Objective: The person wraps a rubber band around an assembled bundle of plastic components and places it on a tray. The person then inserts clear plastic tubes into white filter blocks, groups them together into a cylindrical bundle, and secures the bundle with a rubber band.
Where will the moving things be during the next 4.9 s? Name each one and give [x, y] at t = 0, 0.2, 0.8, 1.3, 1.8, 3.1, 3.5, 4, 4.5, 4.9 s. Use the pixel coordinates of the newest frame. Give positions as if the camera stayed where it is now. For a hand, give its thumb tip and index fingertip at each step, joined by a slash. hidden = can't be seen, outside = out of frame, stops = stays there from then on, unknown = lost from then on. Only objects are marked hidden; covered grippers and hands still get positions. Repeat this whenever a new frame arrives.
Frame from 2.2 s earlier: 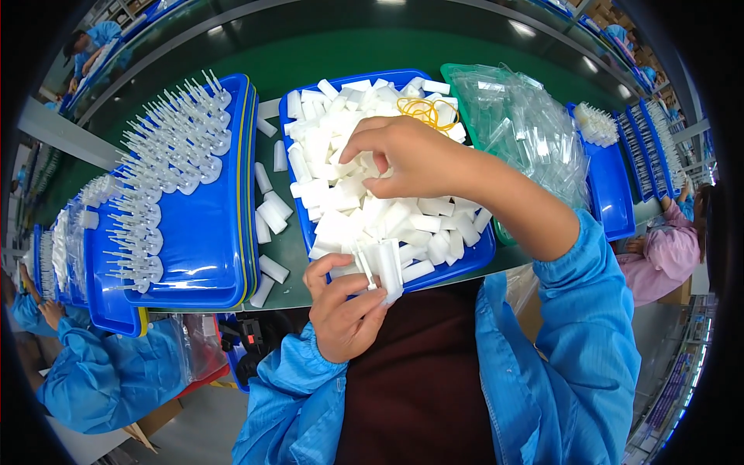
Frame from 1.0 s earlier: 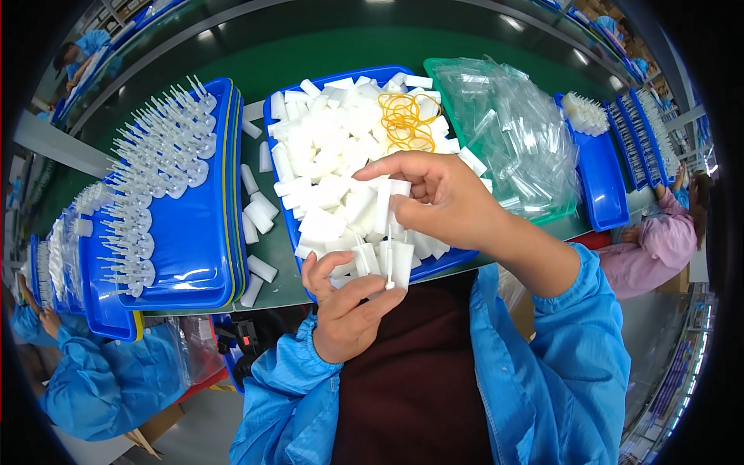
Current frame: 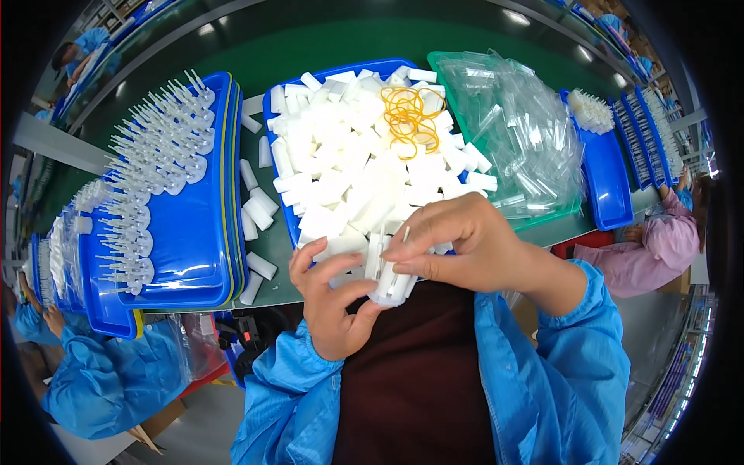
white pronged plastic holder assembly: [389, 273] [377, 268] [378, 272] [379, 274] [391, 270] [414, 270] [419, 277] [425, 267] [431, 259] [434, 258]
white filter block: [392, 273] [377, 267] hidden hidden hidden hidden hidden hidden hidden hidden
white filter block: hidden hidden [355, 119] [352, 121] [372, 176] [424, 234] [430, 266] [425, 253] hidden hidden
left hand: [383, 294]/[372, 289] [381, 296]/[370, 296] [380, 298]/[371, 297] [382, 298]/[374, 297] [386, 300]/[391, 299] [402, 301]/[412, 302] [403, 302]/[413, 303] [405, 302]/[400, 248] [424, 294]/[424, 257] [434, 281]/[439, 256]
right hand: [403, 271]/[392, 260] [390, 236]/[371, 213] [356, 133]/[359, 118] [354, 136]/[357, 118] [380, 191]/[380, 175] [427, 237]/[413, 213] [438, 257]/[435, 244] [451, 250]/[455, 239] [454, 268]/[455, 253] [451, 275]/[458, 263]

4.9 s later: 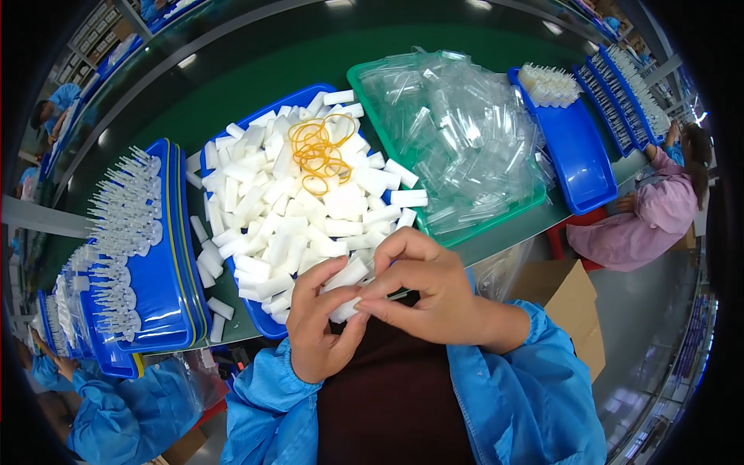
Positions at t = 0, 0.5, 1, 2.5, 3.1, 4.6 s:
white pronged plastic holder assembly: [351, 292] [347, 292] [333, 291] [328, 282] [321, 285] [313, 319]
clear plastic tube: hidden hidden [445, 125] [357, 262] [336, 276] [322, 329]
left hand: [364, 310]/[358, 288] [356, 305]/[345, 288] [342, 304]/[329, 288] [335, 287]/[324, 268] [324, 290]/[320, 276] [325, 357]/[286, 299]
right hand: [367, 308]/[370, 296] [454, 139]/[466, 122] [441, 131]/[451, 115] [369, 267]/[357, 243] [361, 279]/[353, 251] [347, 336]/[347, 320]

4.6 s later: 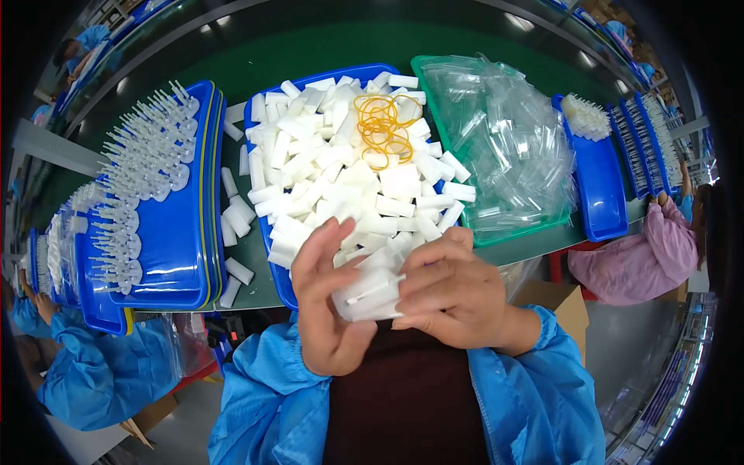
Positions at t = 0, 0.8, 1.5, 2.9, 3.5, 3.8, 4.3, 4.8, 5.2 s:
white pronged plastic holder assembly: [369, 293] [375, 279] [363, 278] [382, 270] [376, 268] [373, 270] [364, 277] [375, 285] [383, 287]
clear plastic tube: hidden hidden [442, 85] [409, 261] [403, 263] [400, 265] [383, 282] hidden hidden
left hand: [377, 335]/[348, 267] [371, 291]/[374, 267] [356, 289]/[359, 267] [382, 275]/[380, 259] [381, 276]/[382, 266] [377, 278]/[376, 265] [377, 330]/[349, 249] [382, 308]/[368, 256] [386, 294]/[386, 273]
right hand: [397, 315]/[403, 298] [431, 233]/[423, 206] [459, 95]/[448, 83] [417, 273]/[421, 244] [424, 267]/[416, 241] [423, 263]/[419, 234] [406, 281]/[408, 258] [401, 314]/[406, 295] [431, 276]/[431, 260]

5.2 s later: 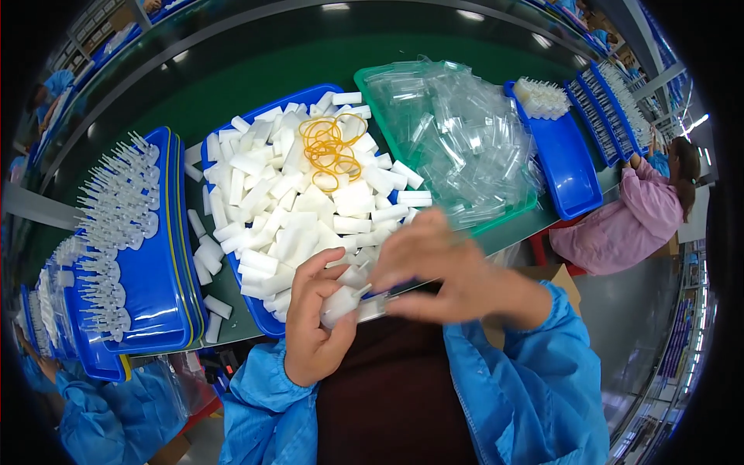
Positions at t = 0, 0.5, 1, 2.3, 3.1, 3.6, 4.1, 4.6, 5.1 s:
white pronged plastic holder assembly: [351, 303] [348, 300] [337, 287] [338, 285] [332, 280] [334, 294] [350, 306] [354, 299] [337, 288]
clear plastic tube: hidden [420, 129] [420, 135] [370, 265] [358, 280] [346, 309] hidden hidden hidden
clear plastic tube: hidden hidden hidden hidden hidden hidden hidden [455, 129] [425, 133]
left hand: [356, 310]/[351, 291] [354, 310]/[345, 291] [348, 301]/[336, 278] [347, 293]/[339, 274] [343, 290]/[331, 276] [377, 383]/[281, 286] [359, 319]/[352, 292] [356, 314]/[350, 295] [345, 304]/[337, 280]
right hand: [394, 287]/[389, 272] [428, 132]/[430, 117] [430, 155]/[422, 132] [386, 265]/[382, 245] [379, 276]/[377, 258] [363, 306]/[362, 289] [376, 329]/[377, 318] [449, 138]/[461, 118] [434, 145]/[431, 117]

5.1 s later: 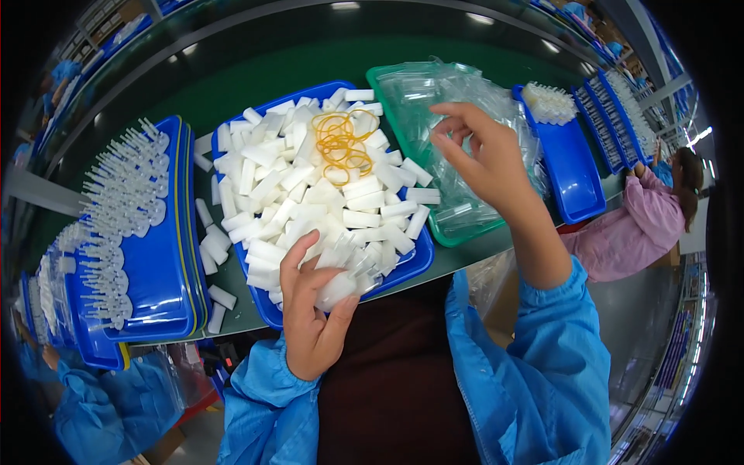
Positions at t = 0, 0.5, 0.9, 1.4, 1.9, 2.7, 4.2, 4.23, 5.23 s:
white pronged plastic holder assembly: [345, 280] [341, 271] [339, 271] [345, 269] [339, 269] [346, 288] [357, 291] [357, 291] [348, 291]
clear plastic tube: [436, 133] [381, 246] [370, 256] [375, 266] [369, 271] [359, 303] hidden hidden hidden
left hand: [352, 297]/[345, 272] [352, 290]/[345, 265] [355, 288]/[343, 264] [352, 286]/[350, 271] [352, 285]/[347, 269] [355, 368]/[285, 271] [361, 303]/[349, 285] [359, 302]/[347, 285] [350, 299]/[336, 285]
right hand: [444, 144]/[442, 117] [395, 248]/[392, 216] [396, 251]/[388, 229] [401, 260]/[400, 241] [399, 264]/[398, 244] [381, 307]/[383, 291] [425, 174]/[420, 165] [431, 152]/[425, 144] [442, 142]/[426, 135]

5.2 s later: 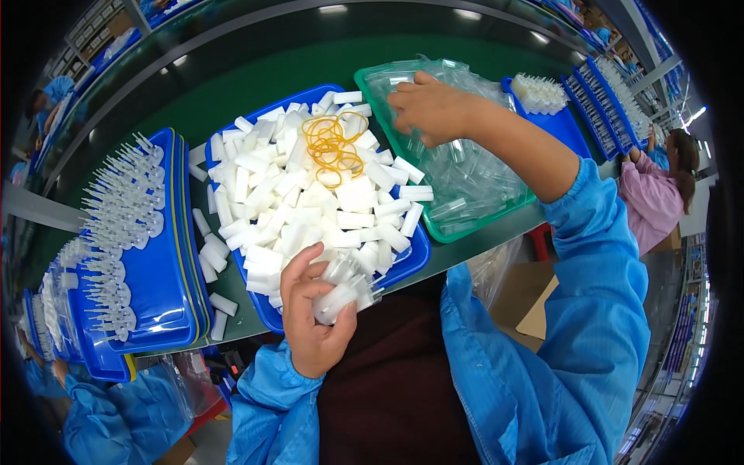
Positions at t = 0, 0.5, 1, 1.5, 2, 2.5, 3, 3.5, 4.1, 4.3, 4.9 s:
white pronged plastic holder assembly: [344, 292] [343, 290] [340, 284] [345, 278] [349, 279] [354, 279] [358, 278] [353, 276] [327, 295] [325, 300] [331, 303]
clear plastic tube: hidden [412, 133] [421, 123] [390, 247] [379, 260] [376, 267] [372, 273] [368, 282] [339, 304] [334, 313] [340, 318]
left hand: [347, 300]/[331, 287] [346, 299]/[329, 285] [345, 296]/[334, 277] [348, 293]/[341, 270] [359, 293]/[347, 272] [361, 291]/[351, 275] [363, 290]/[354, 272] [365, 294]/[354, 278] [381, 369]/[260, 296] [353, 399]/[240, 319] [361, 408]/[265, 337]
right hand: [431, 138]/[414, 132] [435, 131]/[420, 126] [423, 127]/[412, 125] [398, 250]/[386, 210] [393, 257]/[380, 230] [392, 265]/[383, 240] [396, 270]/[388, 248] [394, 272]/[387, 255] [372, 300]/[370, 291] [371, 314]/[366, 308] [363, 317]/[357, 310]

